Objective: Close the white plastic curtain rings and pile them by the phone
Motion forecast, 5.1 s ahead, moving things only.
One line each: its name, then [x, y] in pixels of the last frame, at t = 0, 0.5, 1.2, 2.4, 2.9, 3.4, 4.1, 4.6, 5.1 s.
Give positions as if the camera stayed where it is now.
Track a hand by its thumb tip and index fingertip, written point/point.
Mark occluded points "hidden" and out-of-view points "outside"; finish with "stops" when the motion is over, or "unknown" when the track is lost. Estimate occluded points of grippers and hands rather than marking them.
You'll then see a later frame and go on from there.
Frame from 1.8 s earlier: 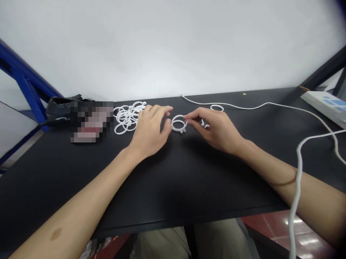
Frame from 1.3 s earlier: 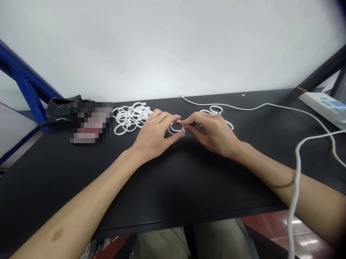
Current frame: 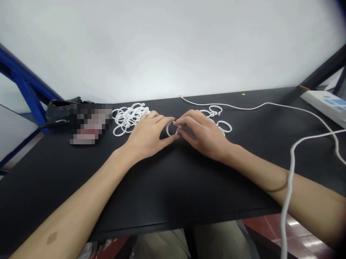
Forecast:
white plastic curtain ring: [205, 114] [205, 114] [203, 114] [173, 129] [175, 129] [164, 118] hidden hidden hidden
white plastic curtain ring: [215, 109] [215, 109] [215, 109] [215, 109] [215, 109] [215, 109] [191, 115] [174, 131] [173, 131]
left hand: [177, 135]/[174, 123] [177, 133]/[176, 125] [140, 111]/[136, 106] [170, 123]/[173, 131] [180, 135]/[180, 121] [168, 122]/[167, 110] [148, 110]/[143, 99] [178, 137]/[178, 125] [178, 137]/[179, 124]
right hand: [181, 129]/[175, 126] [182, 129]/[179, 128] [195, 121]/[201, 114] [183, 130]/[175, 124] [184, 125]/[179, 124] [184, 123]/[184, 110] [199, 118]/[196, 115] [185, 131]/[178, 127] [185, 129]/[181, 129]

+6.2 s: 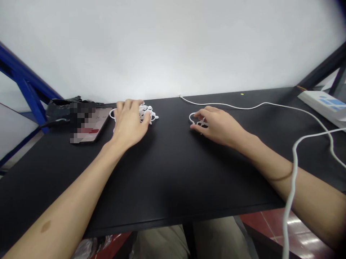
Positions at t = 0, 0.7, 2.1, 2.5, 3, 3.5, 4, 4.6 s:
white plastic curtain ring: [196, 118] [177, 130] [176, 131] [170, 125] hidden hidden hidden hidden
white plastic curtain ring: hidden hidden hidden hidden [192, 123] [174, 129] [175, 131] hidden
left hand: [149, 112]/[144, 104] [174, 133]/[174, 136] [180, 134]/[180, 125] [174, 127]/[174, 117] [154, 120]/[154, 108] [177, 137]/[178, 120] [182, 136]/[173, 128] [159, 120]/[152, 113]
right hand: [193, 126]/[195, 119] [189, 133]/[183, 132] [186, 129]/[179, 128] [189, 119]/[184, 114] [192, 131]/[195, 127] [187, 131]/[180, 134] [184, 130]/[178, 128] [199, 115]/[202, 119]

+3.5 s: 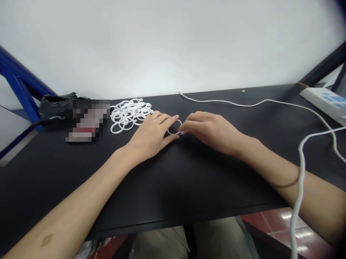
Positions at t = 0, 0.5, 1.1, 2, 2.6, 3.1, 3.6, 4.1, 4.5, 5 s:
white plastic curtain ring: hidden hidden [209, 127] [191, 125] [178, 123] [178, 123] [179, 122] hidden hidden hidden
pile of white curtain rings: [130, 114] [130, 114] [130, 114] [130, 114] [130, 114] [130, 114] [130, 114] [130, 114] [130, 114] [138, 113]
left hand: [178, 135]/[179, 118] [183, 134]/[174, 126] [158, 117]/[151, 110] [173, 133]/[176, 121] [178, 131]/[175, 131] [182, 132]/[176, 133] [181, 131]/[179, 130] [152, 110]/[146, 121] [151, 120]/[143, 123] [155, 118]/[144, 102]
right hand: [188, 130]/[181, 133] [185, 128]/[178, 126] [200, 112]/[203, 116] [189, 128]/[185, 125] [186, 129]/[181, 122] [187, 123]/[181, 121] [189, 122]/[185, 122] [186, 127]/[183, 114] [185, 130]/[181, 120] [184, 132]/[180, 124]

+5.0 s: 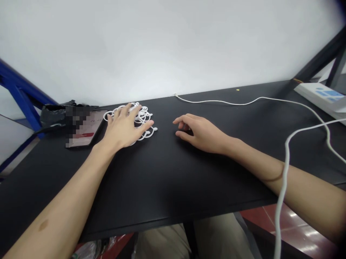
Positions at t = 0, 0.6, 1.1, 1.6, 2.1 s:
white plastic curtain ring: [148, 132] [147, 130] [157, 124] [157, 124] [166, 126]
left hand: [150, 121]/[140, 106] [147, 120]/[141, 113] [144, 119]/[139, 119] [141, 117]/[137, 116] [139, 116]/[137, 115]
right hand: [178, 133]/[174, 125] [178, 134]/[174, 126] [177, 134]/[174, 127] [177, 134]/[174, 127] [168, 134]/[166, 131]

